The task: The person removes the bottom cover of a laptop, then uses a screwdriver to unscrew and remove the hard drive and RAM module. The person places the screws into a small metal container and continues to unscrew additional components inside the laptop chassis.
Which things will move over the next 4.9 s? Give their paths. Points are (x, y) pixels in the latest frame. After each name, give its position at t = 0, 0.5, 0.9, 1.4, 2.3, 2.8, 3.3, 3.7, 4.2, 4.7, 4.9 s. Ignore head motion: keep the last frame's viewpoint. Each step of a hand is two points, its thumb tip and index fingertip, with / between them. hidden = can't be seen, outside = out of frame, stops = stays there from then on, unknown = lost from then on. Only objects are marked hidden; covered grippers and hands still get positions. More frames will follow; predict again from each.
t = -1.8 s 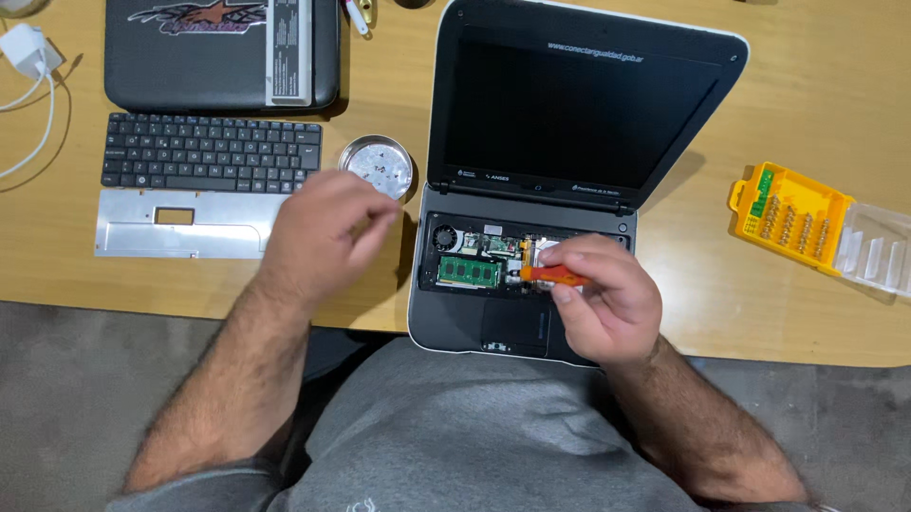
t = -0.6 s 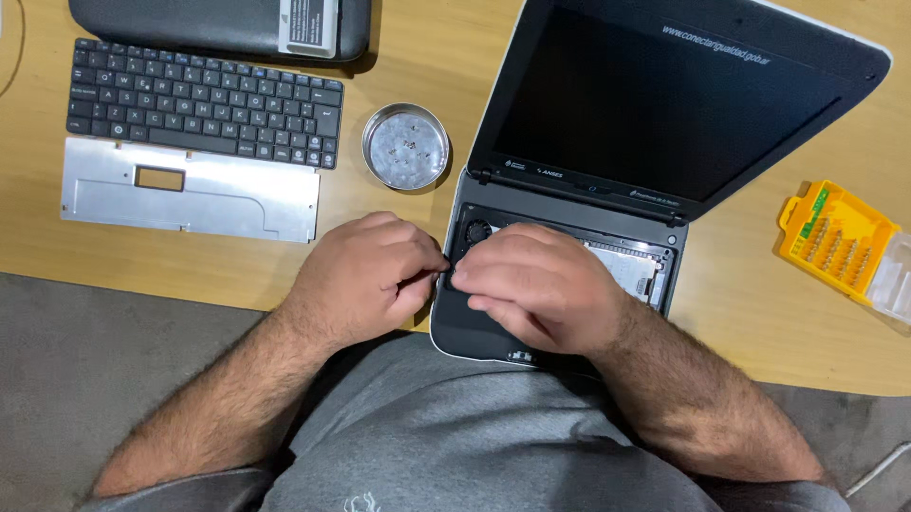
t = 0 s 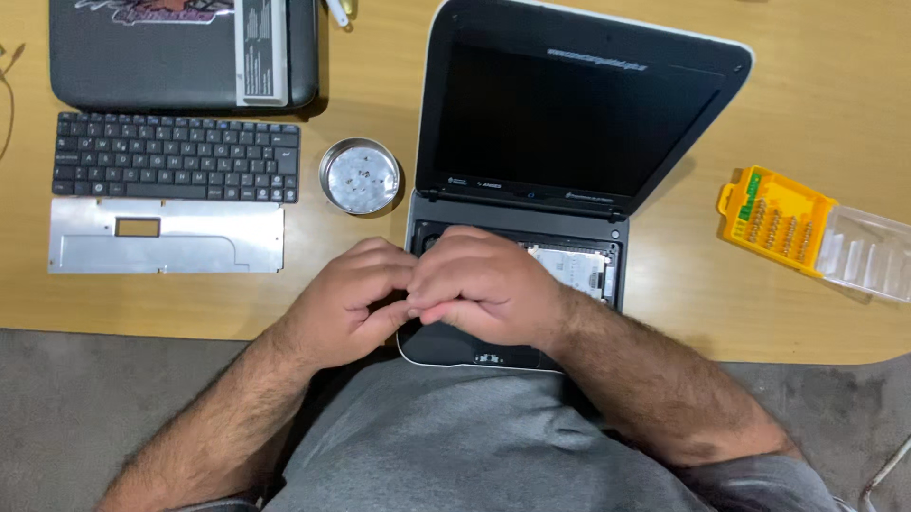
orange and red screwdriver: (424, 311) (424, 309) (424, 307) (425, 305) (432, 304) (436, 303) (436, 302) (435, 301) (434, 300) (448, 274) (459, 265)
left hand: (424, 302)/(430, 296) (433, 298)/(408, 296) (439, 306)/(406, 289) (435, 296)/(413, 288) (443, 296)/(414, 288) (438, 298)/(422, 290) (439, 298)/(430, 298) (445, 301)/(421, 287) (444, 306)/(415, 288) (377, 260)/(391, 249) (423, 298)/(429, 269)
right hand: (417, 318)/(409, 309) (424, 308)/(397, 310) (413, 323)/(390, 310) (430, 310)/(398, 299) (416, 318)/(402, 302) (426, 315)/(403, 293) (432, 302)/(403, 295) (418, 315)/(410, 304) (413, 328)/(404, 291) (443, 280)/(427, 251) (462, 270)/(446, 240)

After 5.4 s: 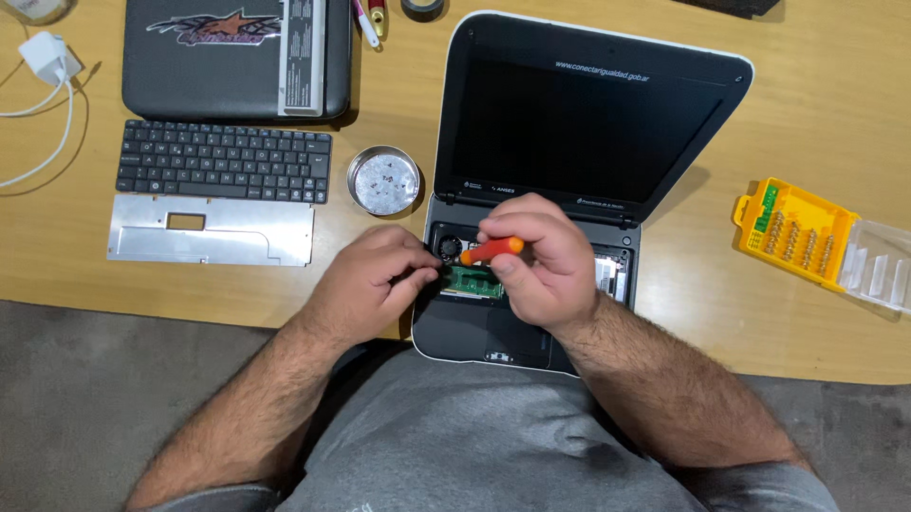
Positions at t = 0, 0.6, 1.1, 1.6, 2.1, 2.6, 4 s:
orange and red screwdriver: (490, 250) (540, 229) (688, 243) (525, 247) (457, 214) (459, 213) hidden
left hand: (431, 266)/(433, 265) (381, 182)/(381, 175) (434, 260)/(433, 237) (433, 265)/(429, 222) (425, 257)/(422, 234) stops
right hand: (496, 252)/(483, 226) (562, 228)/(546, 199) (725, 255)/(720, 225) (522, 258)/(509, 225) (450, 223)/(443, 198) (451, 219)/(444, 195) (440, 223)/(436, 214)

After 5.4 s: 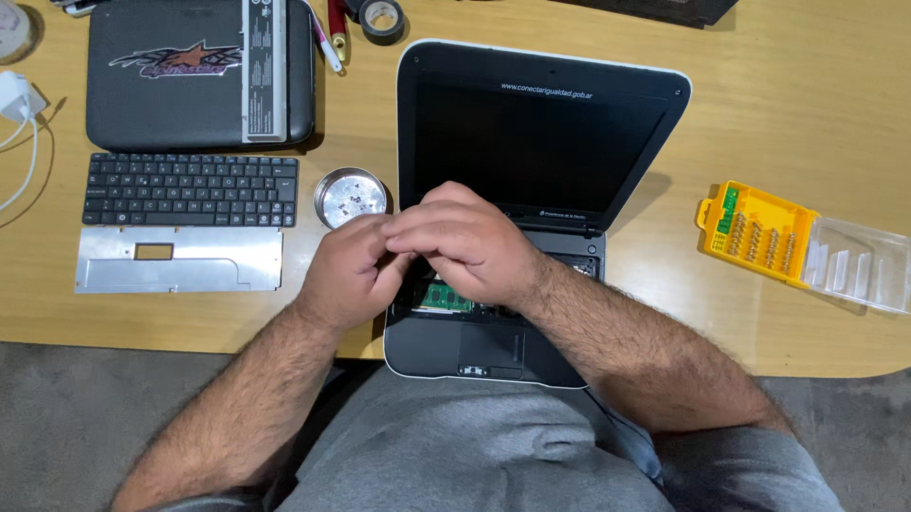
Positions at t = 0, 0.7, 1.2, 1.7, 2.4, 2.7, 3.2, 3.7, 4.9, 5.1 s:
left hand: (416, 242)/(411, 245) (416, 240)/(410, 235) (421, 242)/(419, 235) (405, 244)/(398, 218) (339, 218)/(327, 194) (342, 217)/(334, 194) (349, 219)/(345, 198) (357, 221)/(355, 201) (380, 237)/(395, 217) (385, 244)/(401, 216)
right hand: (414, 243)/(384, 248) (414, 238)/(385, 237) (407, 244)/(388, 235) (414, 241)/(400, 224) (420, 239)/(401, 224) (423, 232)/(401, 217) (408, 243)/(394, 221) (418, 232)/(399, 213) (430, 232)/(400, 220) (430, 235)/(391, 228)

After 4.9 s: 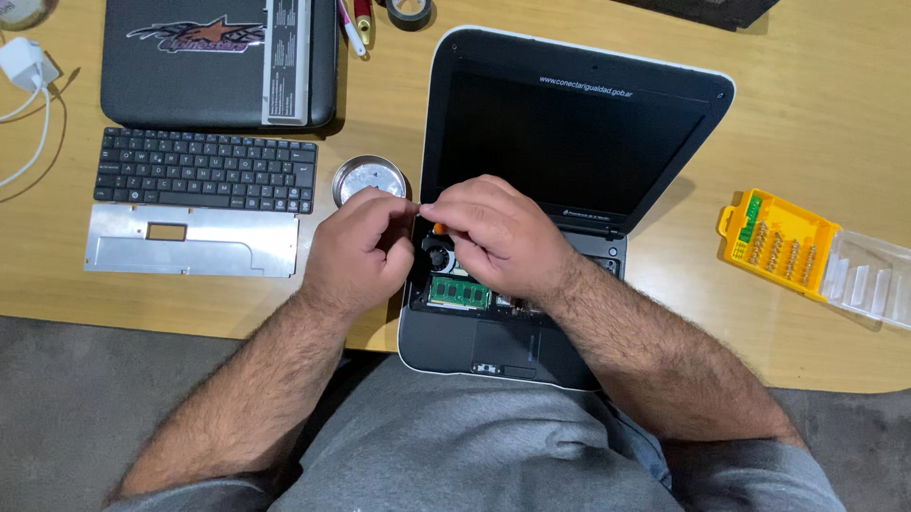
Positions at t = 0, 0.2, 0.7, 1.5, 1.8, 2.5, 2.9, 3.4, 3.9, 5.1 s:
orange and red screwdriver: (438, 228) (436, 232) (430, 231) (437, 230) (435, 230) (445, 226) (459, 223) (486, 210) (586, 201) (729, 261)
left hand: (400, 228)/(417, 209) (405, 236)/(423, 208) (430, 235)/(428, 204) (427, 239)/(419, 207) (369, 211)/(368, 186) (402, 234)/(418, 211) (420, 241)/(427, 215) (390, 209)/(393, 204) (351, 197)/(357, 182) (414, 255)/(415, 223)
right hand: (453, 226)/(425, 213) (454, 230)/(416, 220) (432, 244)/(416, 217) (436, 237)/(419, 211) (440, 235)/(416, 210) (453, 225)/(432, 212) (464, 221)/(448, 210) (498, 210)/(491, 199) (608, 204)/(634, 200) (718, 247)/(727, 234)

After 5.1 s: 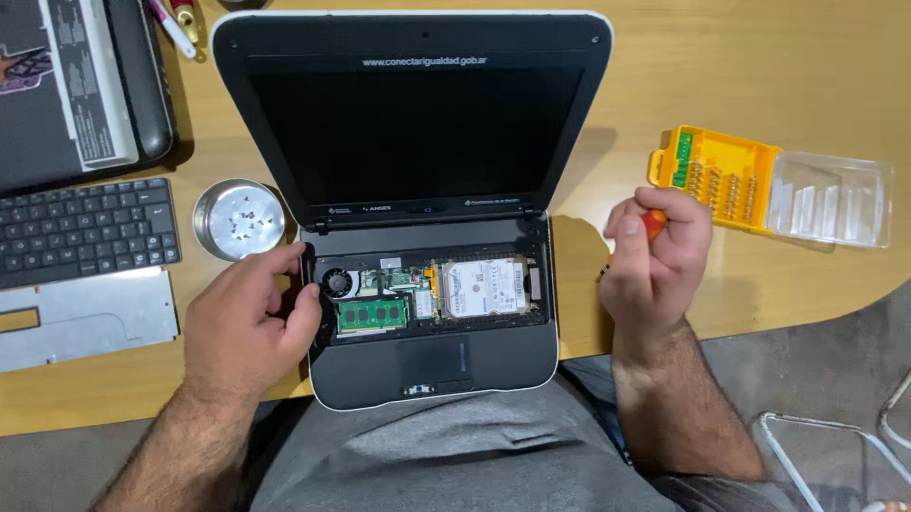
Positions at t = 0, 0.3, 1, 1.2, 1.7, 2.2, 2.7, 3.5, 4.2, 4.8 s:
orange and red screwdriver: (648, 228) (632, 259) (493, 317) (462, 321) (459, 323) (445, 339) (438, 326) (452, 290) (404, 263) (385, 269)
right hand: (634, 213)/(642, 196) (635, 245)/(640, 226) (491, 327)/(503, 303) (462, 329)/(464, 308) (459, 335)/(458, 315) (451, 362)/(436, 339) (450, 345)/(437, 331) (458, 309)/(454, 281) (418, 280)/(404, 254) (409, 297)/(383, 274)

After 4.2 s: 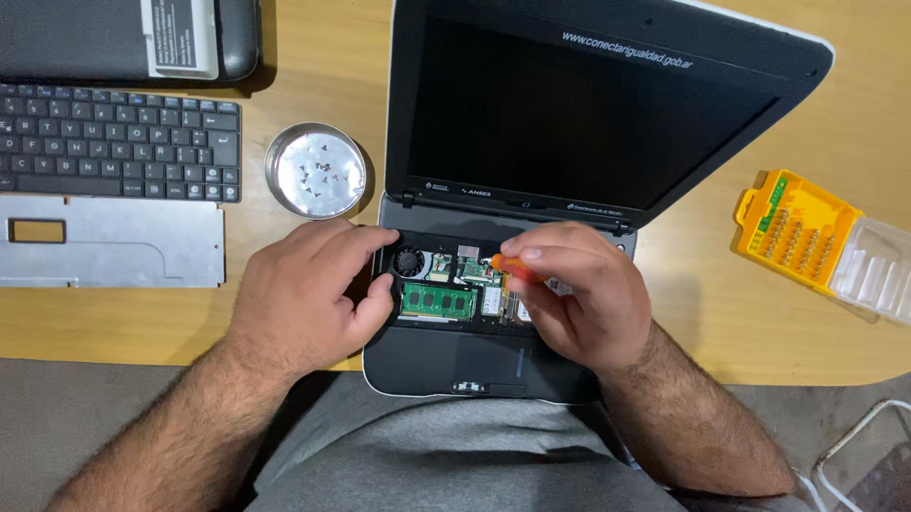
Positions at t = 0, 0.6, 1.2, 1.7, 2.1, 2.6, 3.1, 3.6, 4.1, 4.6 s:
orange and red screwdriver: (510, 265) (491, 268) (494, 272) hidden hidden hidden (516, 282) (527, 276) (525, 283) (518, 291)
left hand: (387, 273)/(391, 236) (387, 273)/(390, 237) (386, 272)/(388, 238) (389, 272)/(392, 239) (483, 289)/(493, 277) (507, 273)/(509, 266) (509, 283)/(493, 263) (504, 279)/(486, 257) (496, 277)/(481, 257) (506, 293)/(508, 259)
right hand: (515, 283)/(520, 257) (508, 302)/(493, 274) (513, 305)/(494, 288) (517, 283)/(487, 284) (519, 287)/(481, 296) (530, 285)/(501, 286) (520, 285)/(512, 274) (509, 289)/(513, 264) (532, 292)/(514, 272) (534, 285)/(515, 282)

